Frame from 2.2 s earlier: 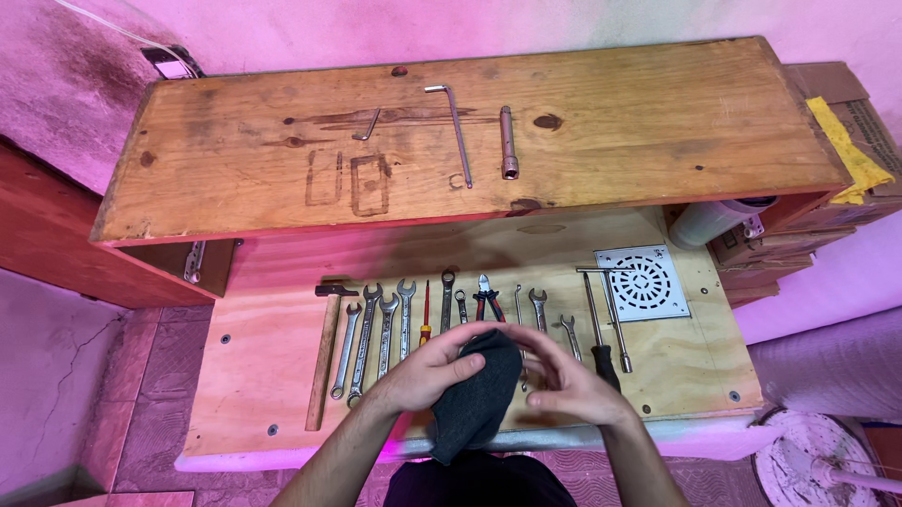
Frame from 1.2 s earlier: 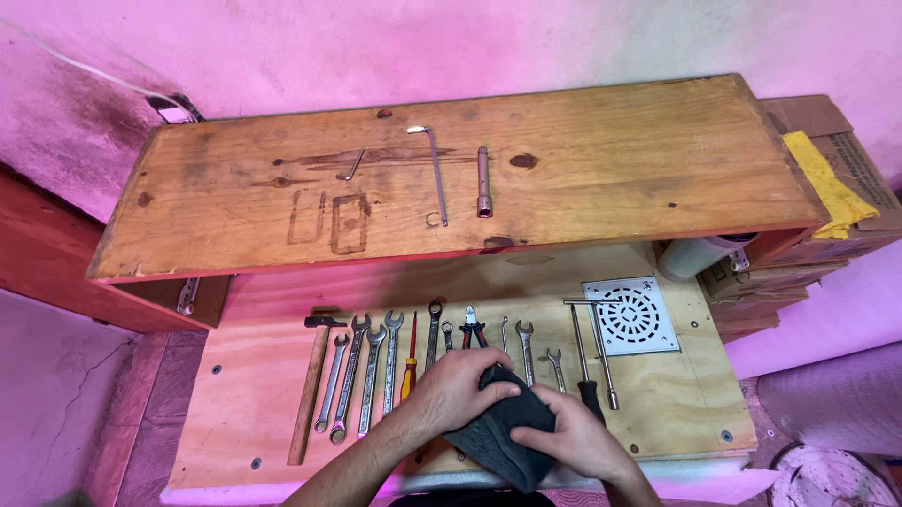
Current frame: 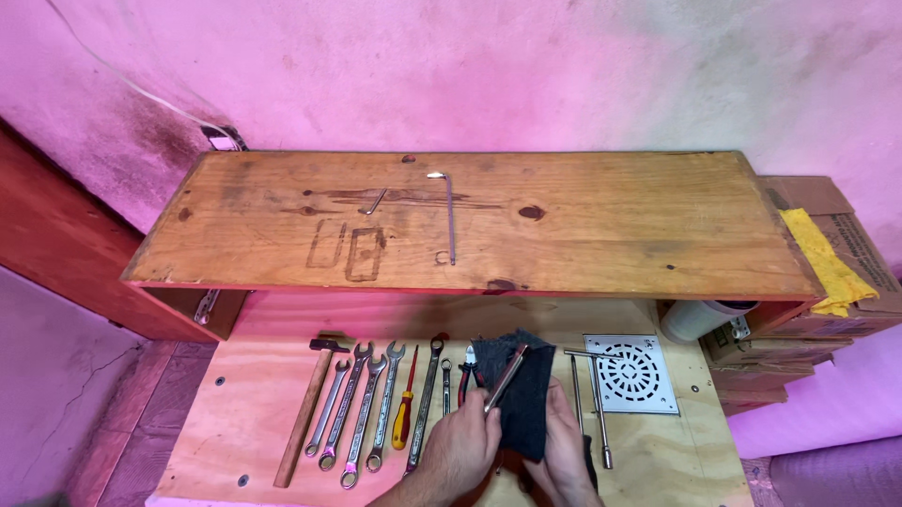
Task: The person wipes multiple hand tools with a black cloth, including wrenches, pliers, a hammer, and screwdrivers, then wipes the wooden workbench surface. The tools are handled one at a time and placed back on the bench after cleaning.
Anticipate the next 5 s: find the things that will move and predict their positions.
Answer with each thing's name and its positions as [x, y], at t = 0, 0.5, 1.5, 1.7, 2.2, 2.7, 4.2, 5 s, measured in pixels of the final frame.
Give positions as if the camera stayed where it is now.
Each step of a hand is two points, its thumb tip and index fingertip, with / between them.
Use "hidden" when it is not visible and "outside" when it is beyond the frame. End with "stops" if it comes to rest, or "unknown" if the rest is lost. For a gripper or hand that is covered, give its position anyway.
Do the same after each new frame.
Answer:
black cloth: [517, 392] [484, 464] [393, 478] [398, 497] [383, 458] [324, 457] [408, 481] [466, 473]
chrome socket extension bar: [505, 377] [460, 484] [367, 488] [363, 482] [356, 454] [315, 487] [311, 375] [297, 385]
left hand: [495, 414]/[487, 405] [460, 476]/[457, 502] [358, 466]/[355, 488] [369, 491]/[360, 473] [348, 475]/[351, 475] [331, 499]/[327, 503] [314, 381]/[310, 371] [364, 386]/[362, 378]
right hand: [544, 395]/[535, 377] [507, 399]/[485, 419] [387, 465]/[407, 473] [403, 443]/[392, 467] [392, 426]/[390, 438] [311, 456]/[335, 464] [400, 453]/[394, 467] [521, 434]/[453, 414]

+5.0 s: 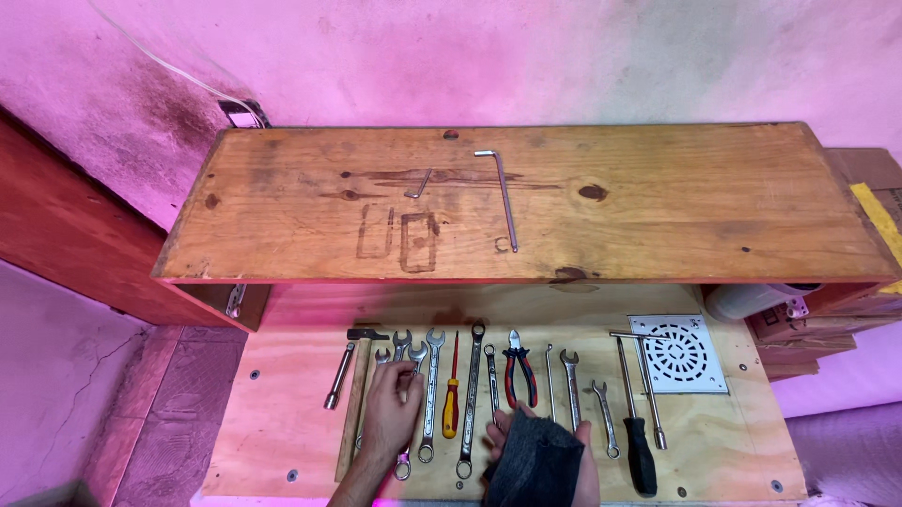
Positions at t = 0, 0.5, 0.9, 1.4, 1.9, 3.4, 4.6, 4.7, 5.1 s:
black cloth: [536, 462] [560, 462] [570, 479] [575, 444] [568, 393] [569, 374] [564, 373] [554, 370] [519, 388]
long hex key: [505, 199] [505, 199] [505, 199] [513, 196] [559, 369] [520, 402] [551, 393] [547, 392] [524, 346]
left hand: [416, 375]/[411, 367] [510, 274]/[501, 265] [511, 229]/[497, 221] [481, 241]/[475, 237] [522, 401]/[515, 400] [487, 411]/[475, 416] [516, 405]/[510, 435] [521, 404]/[521, 436] [494, 394]/[501, 386]
right hand: [589, 421]/[515, 403] [607, 431]/[545, 411] [610, 434]/[556, 420] [629, 399]/[565, 384] [626, 343]/[569, 337] [555, 355]/[575, 386] [618, 326]/[587, 333] [604, 331]/[566, 321] [525, 360]/[519, 349]

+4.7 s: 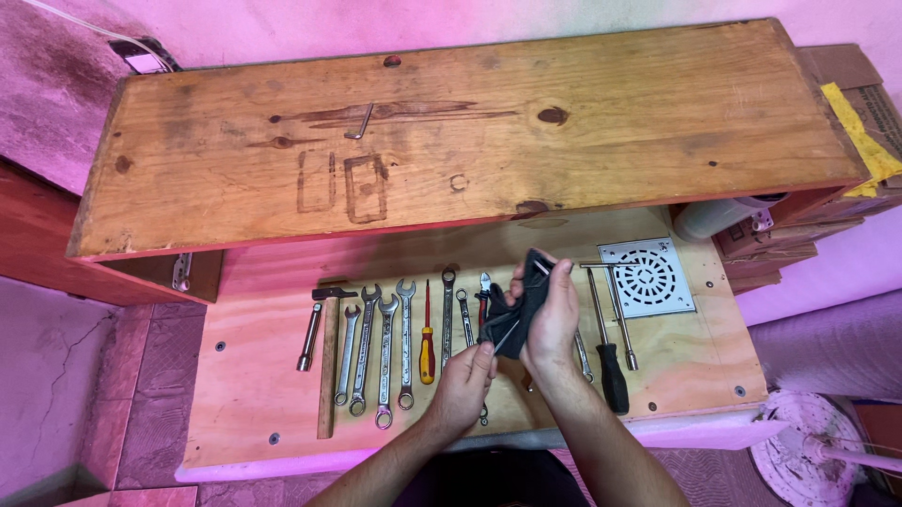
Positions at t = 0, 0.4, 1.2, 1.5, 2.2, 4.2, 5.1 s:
black cloth: [516, 307] [482, 329] [428, 392] [407, 402] [415, 397] hidden [490, 394]
long hex key: [510, 330] [477, 288] [361, 344] [288, 361] [277, 345] [253, 404] [253, 404]
small hex key: [365, 124] [365, 124] [365, 124] [365, 124] [365, 124] [398, 148] hidden
left hand: [488, 344]/[490, 375] [459, 338]/[466, 328] [382, 344]/[392, 330] [319, 348]/[321, 334] [309, 338]/[300, 335] [393, 171]/[382, 174] [472, 373]/[471, 376]
right hand: [564, 262]/[526, 256] [485, 301]/[480, 290] [419, 385]/[436, 386] [395, 403]/[417, 402] [402, 393]/[422, 400] [514, 336]/[514, 349] [482, 374]/[469, 378]

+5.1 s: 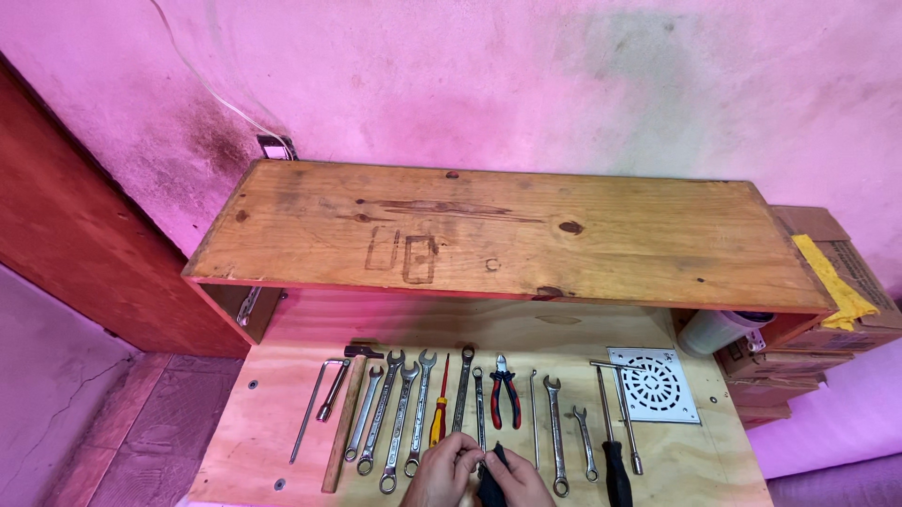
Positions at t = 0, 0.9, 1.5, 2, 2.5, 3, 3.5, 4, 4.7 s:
black cloth: [492, 479] [490, 427] [505, 409] [525, 417] [521, 421] [513, 417] [533, 373] [510, 355] [515, 358]
small hex key: hidden [492, 388] [496, 367] [500, 353] [495, 351] [500, 351] [493, 343] [500, 356] [497, 367]
left hand: [478, 450]/[476, 453] [485, 391]/[487, 389] [491, 360]/[487, 368] [491, 356]/[503, 336] [487, 351]/[499, 335] [485, 354]/[499, 339] [489, 351]/[490, 349] [495, 360]/[495, 365] [491, 347]/[494, 364]
right hand: [486, 455]/[473, 459] [496, 392]/[483, 399] [504, 369]/[506, 390] [516, 358]/[507, 387] [513, 364]/[493, 377] [519, 363]/[502, 376] [543, 341]/[532, 341] [499, 332]/[523, 344] [517, 316]/[517, 338]

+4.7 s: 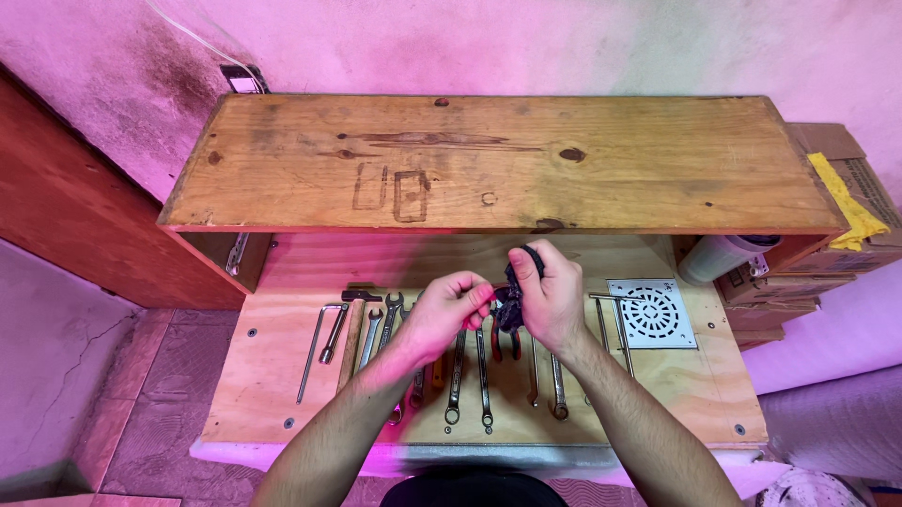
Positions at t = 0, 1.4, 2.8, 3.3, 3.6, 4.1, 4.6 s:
black cloth: [514, 292] [486, 341] [413, 401] [453, 319] [472, 341] [512, 362] [532, 366]
small hex key: [496, 301] [471, 316] [315, 313] stops
left hand: [489, 282]/[493, 299] [469, 334]/[463, 319] [317, 322]/[312, 327] [434, 350]/[442, 340] [449, 315]/[447, 303] [505, 335]/[499, 311] [522, 366]/[516, 352]
right hand: [516, 248]/[516, 271] [481, 288]/[477, 304] [400, 360]/[401, 377] [495, 289]/[456, 277] [492, 337]/[492, 318] [522, 343]/[525, 341] [568, 409]/[553, 374]

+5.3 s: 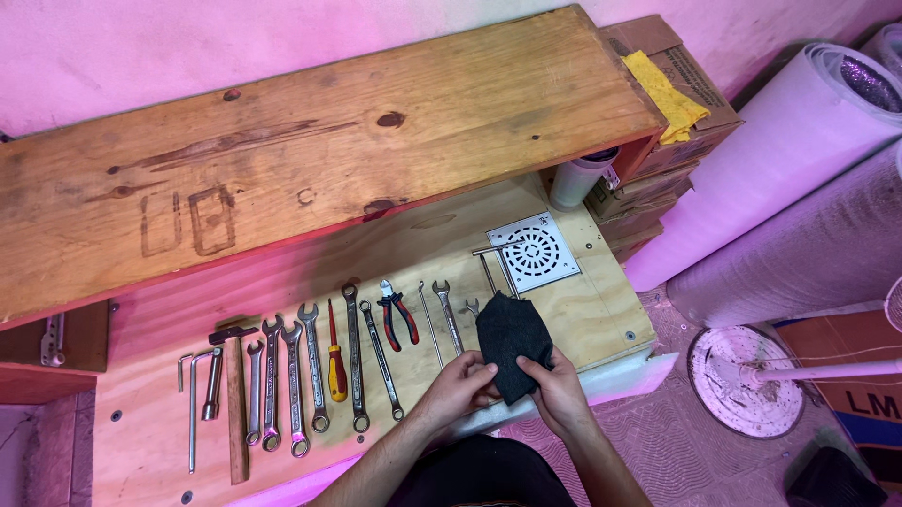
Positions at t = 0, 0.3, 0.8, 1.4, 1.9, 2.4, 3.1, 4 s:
black cloth: [513, 344] [488, 363] [524, 258] [583, 121] [591, 116] [457, 149] [257, 213] outside
left hand: [494, 366]/[493, 368] [479, 366]/[477, 346] [443, 358]/[450, 352] [438, 349]/[445, 351] [419, 354]/[428, 356] [388, 362]/[394, 363] [251, 417]/[229, 405] [245, 429]/[210, 415]
right hand: [519, 360]/[523, 341] [496, 375]/[493, 357] [531, 262]/[533, 238] [563, 135]/[575, 104] [566, 132]/[582, 99] [425, 190]/[446, 134] [225, 275]/[236, 198] outside

